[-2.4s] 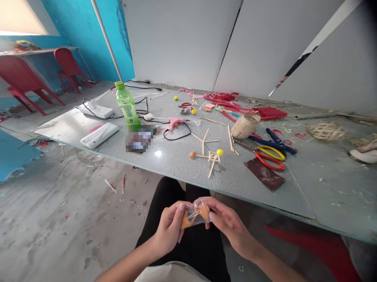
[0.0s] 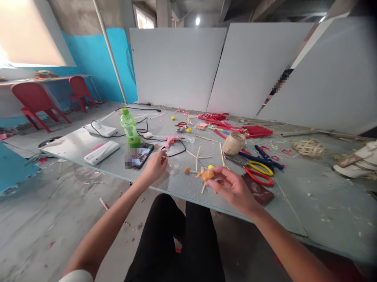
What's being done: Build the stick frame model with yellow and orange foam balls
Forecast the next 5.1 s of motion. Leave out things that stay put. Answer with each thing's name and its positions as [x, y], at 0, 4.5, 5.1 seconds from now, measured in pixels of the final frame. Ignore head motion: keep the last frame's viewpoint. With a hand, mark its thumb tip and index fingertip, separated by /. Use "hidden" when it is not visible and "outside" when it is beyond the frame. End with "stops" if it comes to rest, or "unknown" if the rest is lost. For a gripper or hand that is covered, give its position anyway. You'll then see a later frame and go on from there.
left hand: [167, 159]/[169, 153] [232, 114]/[246, 114] [227, 113]/[230, 107]
right hand: [208, 181]/[208, 176] [218, 110]/[225, 79] [282, 100]/[280, 75]

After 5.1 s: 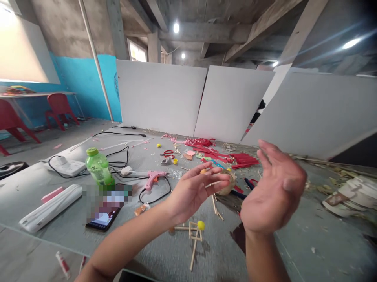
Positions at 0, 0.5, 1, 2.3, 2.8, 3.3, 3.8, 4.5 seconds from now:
orange foam clay ball: hidden [146, 257] [157, 272] [170, 245] [171, 248] [172, 248] [170, 247] [162, 261]
stick frame with yellow and orange balls: [195, 232] [195, 232] [195, 232] [198, 225] [196, 228] [195, 230] [194, 231] [186, 238]
left hand: [214, 173]/[217, 165] [157, 251]/[158, 254] [165, 265]/[168, 256] [172, 251]/[171, 237] [174, 253]/[173, 240] [174, 254]/[174, 242] [173, 252]/[172, 241] outside

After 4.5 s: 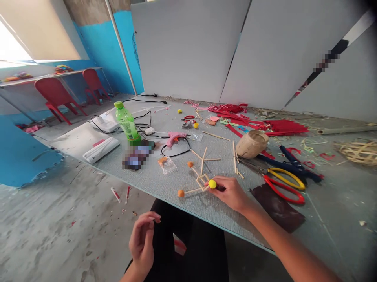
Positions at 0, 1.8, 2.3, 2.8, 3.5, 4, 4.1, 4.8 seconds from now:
orange foam clay ball: [181, 193] [177, 194] [177, 194] [186, 188] [240, 155] [222, 160] [217, 161] [212, 162]
stick frame with yellow and orange balls: [203, 183] [198, 189] [198, 189] [207, 172] [232, 135] [219, 141] [215, 142] [212, 143]
left hand: [150, 224]/[153, 220] [203, 196]/[223, 168] unknown

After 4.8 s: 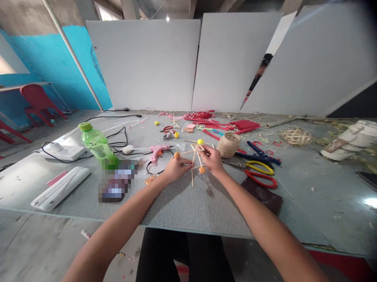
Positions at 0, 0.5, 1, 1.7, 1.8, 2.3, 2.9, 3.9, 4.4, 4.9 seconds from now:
orange foam clay ball: [202, 170] [203, 170] [202, 169] [203, 169] [203, 169] [200, 168] [200, 167] [203, 157] [202, 168] [202, 170]
left hand: [193, 165]/[194, 165] [193, 165]/[194, 165] [193, 165]/[194, 165] [194, 172]/[190, 158] [194, 172]/[190, 158] [193, 172]/[190, 157] [188, 172]/[185, 153] [189, 166]/[190, 157] [189, 163]/[191, 156] [178, 145]/[183, 138]

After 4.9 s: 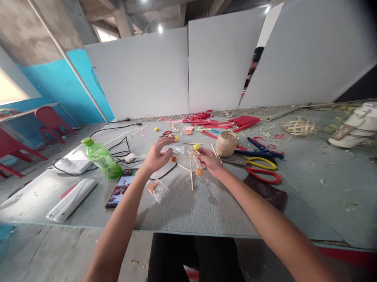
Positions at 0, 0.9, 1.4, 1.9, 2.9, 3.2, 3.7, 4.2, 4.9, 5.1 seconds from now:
orange foam clay ball: [199, 172] [199, 172] [205, 170] [203, 169] [210, 155] [206, 161] [206, 165] [209, 164] [211, 167] [211, 166]
left hand: [173, 149]/[178, 142] [191, 149]/[191, 151] [193, 148]/[191, 151] [194, 148]/[191, 152] [193, 140]/[187, 144] [192, 141]/[186, 145] [192, 145]/[183, 149] [194, 145]/[183, 150] [197, 147]/[193, 152] [197, 147]/[192, 152]
right hand: [194, 155]/[194, 152] [194, 154]/[193, 150] [196, 153]/[195, 150] [197, 152]/[196, 149] [201, 151]/[199, 149] [200, 151]/[199, 150] [201, 152]/[199, 150] [198, 150]/[195, 149] [193, 154]/[191, 152] [193, 154]/[191, 153]

